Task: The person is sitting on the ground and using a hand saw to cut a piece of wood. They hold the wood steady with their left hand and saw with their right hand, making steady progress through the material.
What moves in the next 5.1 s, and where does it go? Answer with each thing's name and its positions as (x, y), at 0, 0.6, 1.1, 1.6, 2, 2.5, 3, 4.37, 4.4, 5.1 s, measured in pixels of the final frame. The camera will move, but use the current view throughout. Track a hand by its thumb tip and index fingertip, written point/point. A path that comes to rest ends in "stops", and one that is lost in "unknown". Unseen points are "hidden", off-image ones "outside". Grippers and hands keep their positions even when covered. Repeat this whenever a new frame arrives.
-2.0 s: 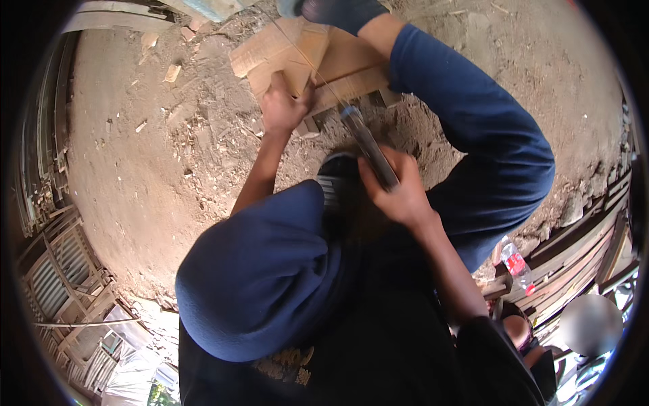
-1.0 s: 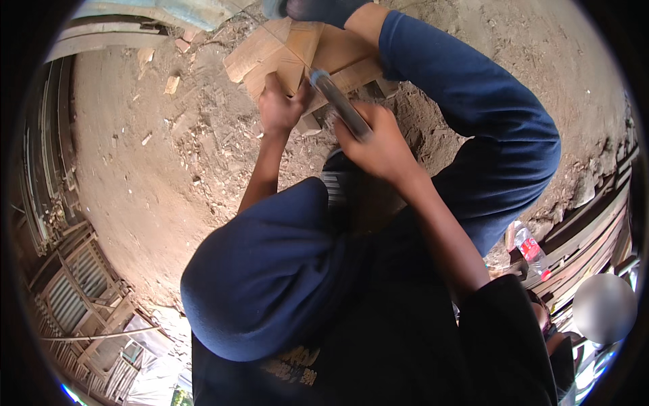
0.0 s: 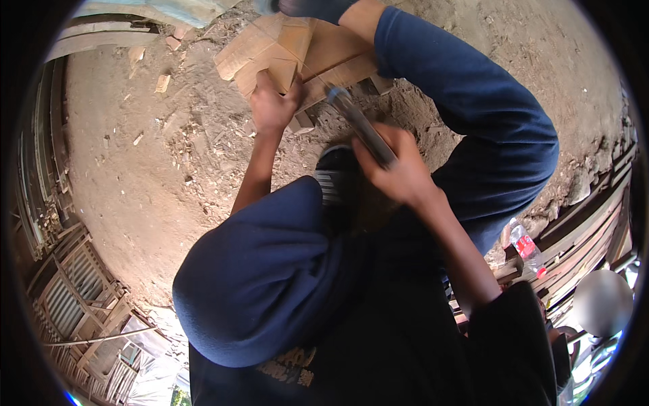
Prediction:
hand saw with dark handle and blue collar: (334, 93) (321, 82) (350, 119) (324, 88) (326, 81) (318, 71) (342, 106) (321, 79) (319, 76) (341, 93)
right hand: (354, 144)/(363, 149) (344, 135)/(352, 138) (363, 161)/(368, 162) (345, 139)/(349, 138) (346, 130)/(352, 133) (341, 124)/(351, 131) (361, 157)/(370, 161) (356, 138)/(357, 139) (348, 130)/(349, 131) (367, 144)/(374, 150)

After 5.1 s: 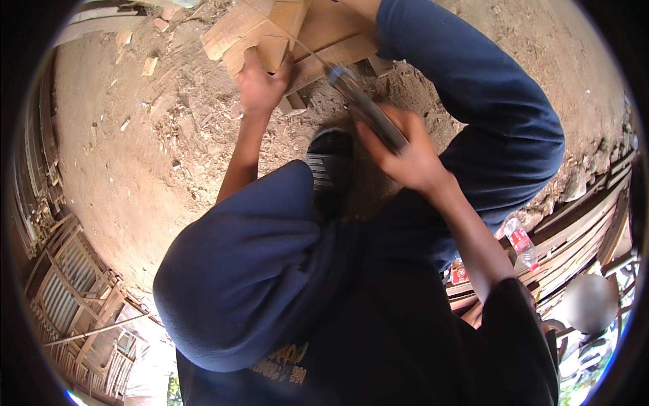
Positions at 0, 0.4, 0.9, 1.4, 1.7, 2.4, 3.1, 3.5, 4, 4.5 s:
hand saw with dark handle and blue collar: (336, 73) (320, 62) (306, 41) (318, 52) (306, 43) (342, 79) (327, 72) (336, 73) (346, 86) (313, 48)
right hand: (363, 129)/(370, 135) (346, 120)/(351, 121) (333, 94)/(342, 102) (343, 100)/(349, 106) (335, 97)/(345, 104) (363, 134)/(367, 136) (352, 127)/(360, 128) (363, 126)/(368, 132) (361, 133)/(366, 137) (340, 100)/(351, 108)

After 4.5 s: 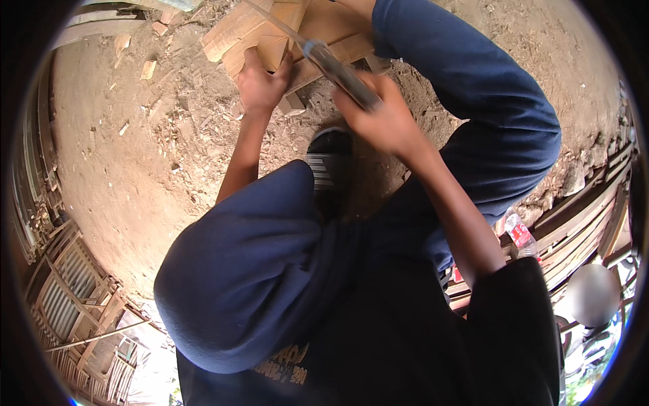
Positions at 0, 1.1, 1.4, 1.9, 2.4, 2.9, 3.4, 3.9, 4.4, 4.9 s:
hand saw with dark handle and blue collar: (310, 48) (342, 83) (335, 83) (349, 90) (315, 50) (316, 52) (345, 84) (335, 80) (305, 40) (306, 46)
right hand: (338, 98)/(349, 106) (357, 133)/(363, 137) (357, 134)/(363, 138) (370, 144)/(377, 151) (342, 103)/(344, 103) (345, 109)/(348, 111) (365, 135)/(372, 141) (358, 135)/(362, 137) (338, 95)/(343, 96) (329, 97)/(336, 102)

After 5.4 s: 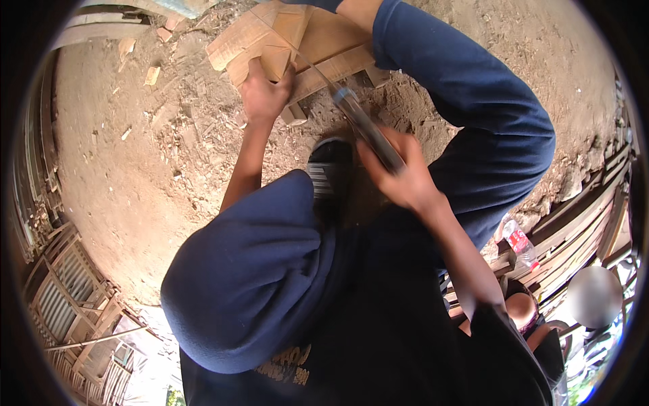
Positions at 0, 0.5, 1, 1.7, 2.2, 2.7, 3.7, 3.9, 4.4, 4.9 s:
hand saw with dark handle and blue collar: (341, 94) (341, 96) (313, 58) (310, 60) (322, 78) (344, 95) (308, 59) (351, 99) (337, 80) (316, 71)
right hand: (360, 145)/(364, 148) (358, 149)/(365, 154) (334, 111)/(344, 111) (321, 108)/(324, 65) (340, 123)/(346, 92) (356, 140)/(360, 102) (326, 104)/(330, 68) (358, 145)/(363, 105) (355, 127)/(357, 95) (335, 123)/(338, 87)

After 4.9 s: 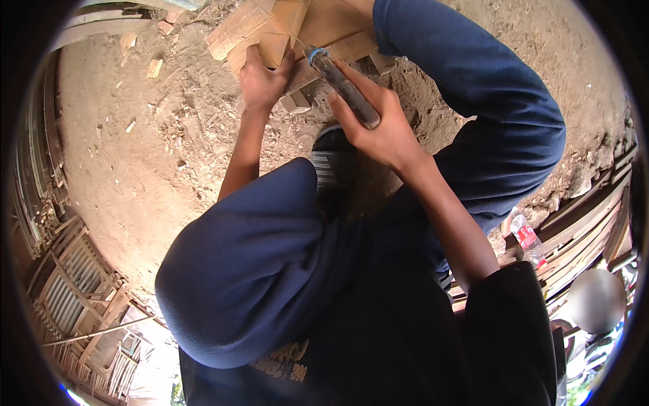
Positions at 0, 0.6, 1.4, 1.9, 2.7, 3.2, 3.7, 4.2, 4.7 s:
hand saw with dark handle and blue collar: (316, 56) (343, 97) (340, 100) (340, 94) (315, 62) (315, 59) (347, 103) (327, 74) (299, 43)
right hand: (337, 108)/(340, 72) (353, 143)/(361, 96) (350, 140)/(358, 100) (349, 144)/(357, 107) (331, 107)/(337, 71) (329, 106)/(335, 72) (357, 147)/(363, 108) (343, 119)/(350, 82) (321, 91)/(326, 62)

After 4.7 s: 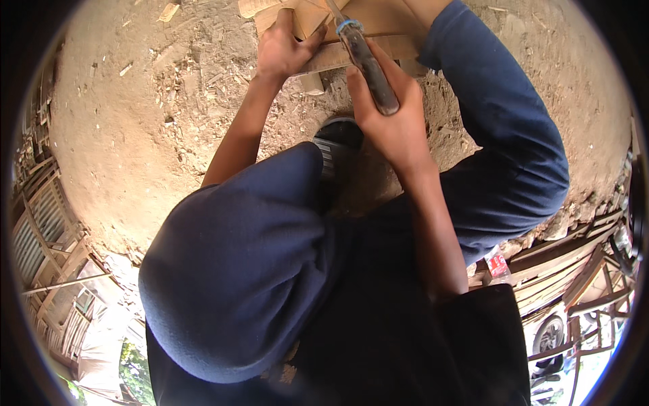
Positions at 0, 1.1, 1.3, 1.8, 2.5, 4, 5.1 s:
hand saw with dark handle and blue collar: (348, 27) (360, 46) (384, 105) (363, 64) (381, 92) (364, 100) (352, 99)
left hand: (326, 30)/(296, 18) (329, 34)/(295, 20) (327, 33)/(293, 19) (324, 32)/(292, 19) (324, 32)/(292, 21) (311, 34)/(308, 28) (302, 29)/(303, 27)
right hand: (356, 84)/(366, 56) (364, 98)/(373, 80) (382, 141)/(394, 107) (368, 116)/(379, 92) (376, 126)/(387, 99) (368, 151)/(381, 118) (360, 156)/(374, 120)

